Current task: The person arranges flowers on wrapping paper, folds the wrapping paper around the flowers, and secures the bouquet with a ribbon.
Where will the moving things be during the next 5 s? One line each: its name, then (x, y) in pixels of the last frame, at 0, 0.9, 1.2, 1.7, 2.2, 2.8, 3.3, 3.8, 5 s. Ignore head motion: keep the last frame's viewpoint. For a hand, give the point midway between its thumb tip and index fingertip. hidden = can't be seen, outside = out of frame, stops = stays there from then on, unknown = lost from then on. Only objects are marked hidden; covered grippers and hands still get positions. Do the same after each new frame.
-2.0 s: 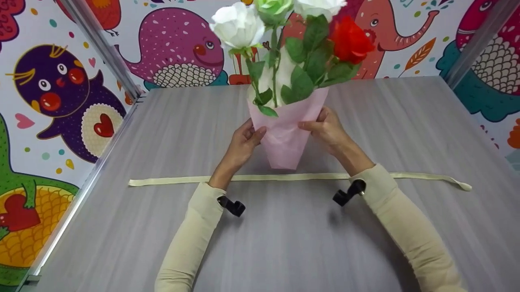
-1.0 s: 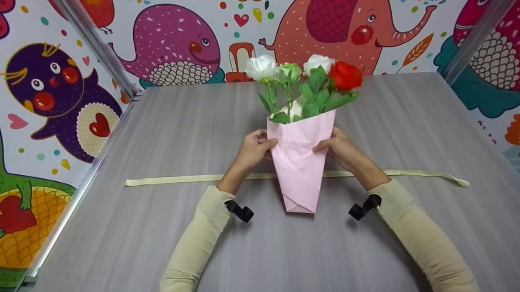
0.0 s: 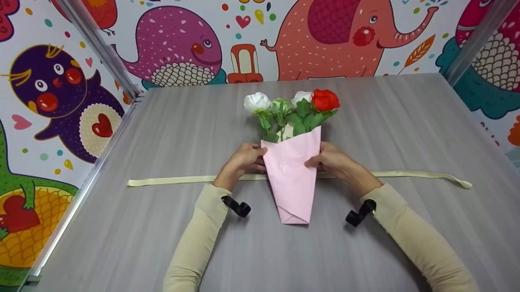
left hand: (267, 153) (264, 157) (268, 159) (249, 170) (240, 177) (230, 185) (227, 178) (221, 161) (259, 147)
right hand: (304, 161) (310, 157) (310, 160) (327, 168) (355, 175) (367, 180) (373, 173) (373, 155) (335, 140)

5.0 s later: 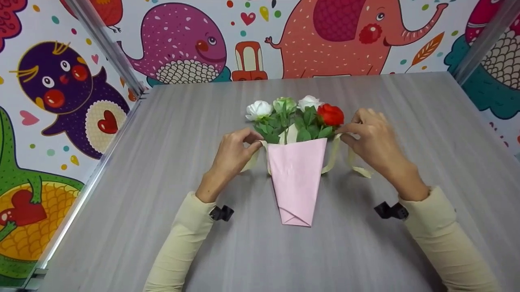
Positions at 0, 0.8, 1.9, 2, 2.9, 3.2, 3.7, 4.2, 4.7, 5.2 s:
long cream ribbon: (327, 169) (288, 141) (287, 145) (287, 145) (287, 144) stops
left hand: (262, 145) (284, 143) (280, 155) (283, 155) (284, 154) (285, 152) (286, 151) (287, 151) (282, 148) (276, 146)
right hand: (339, 139) (292, 142) (290, 148) (291, 151) (298, 147) (300, 143) (299, 143) (291, 156) (303, 144) (311, 142)

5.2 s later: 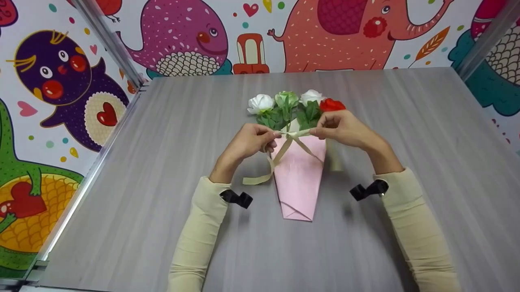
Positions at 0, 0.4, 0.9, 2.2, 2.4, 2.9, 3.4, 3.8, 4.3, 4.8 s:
long cream ribbon: (291, 135) (291, 138) (294, 154) (295, 160) stops
left hand: (278, 140) (268, 144) (245, 157) (211, 168) (211, 168) (220, 165) (259, 154) (270, 162) (262, 163) (279, 151)
right hand: (313, 136) (327, 135) (357, 152) (384, 165) (384, 166) (377, 163) (356, 151) (332, 166) (345, 166) (346, 148)

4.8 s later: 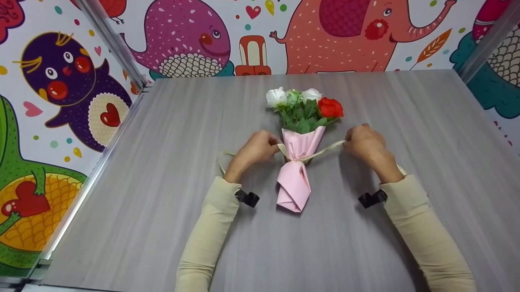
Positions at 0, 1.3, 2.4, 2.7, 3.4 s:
long cream ribbon: (297, 160) (297, 159) (294, 153) (291, 151) (287, 150)
right hand: (347, 149) (313, 128) (297, 134) (290, 149) (292, 151)

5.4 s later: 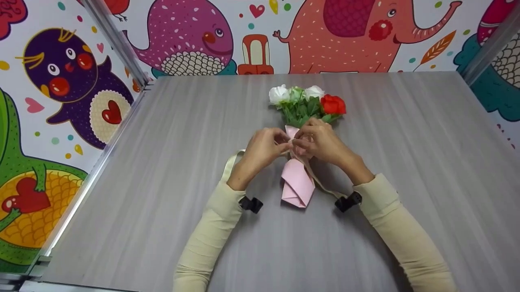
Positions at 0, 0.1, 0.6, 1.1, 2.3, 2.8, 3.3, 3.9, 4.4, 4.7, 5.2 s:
left hand: (294, 152) (293, 148) (290, 149) (289, 147) (274, 151) (277, 150) (290, 151) (284, 153) (289, 156) (295, 154) (294, 157)
right hand: (294, 146) (292, 148) (301, 151) (309, 178) (341, 175) (340, 173) (325, 164) (326, 165) (326, 165) (324, 164) (326, 159)

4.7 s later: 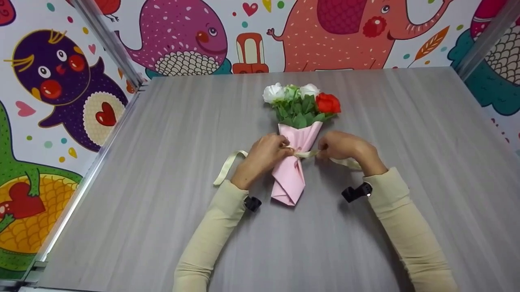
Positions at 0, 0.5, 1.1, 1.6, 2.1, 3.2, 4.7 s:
right hand: (321, 162) (322, 157) (318, 153) (298, 147) (291, 154) (296, 150) (319, 148)

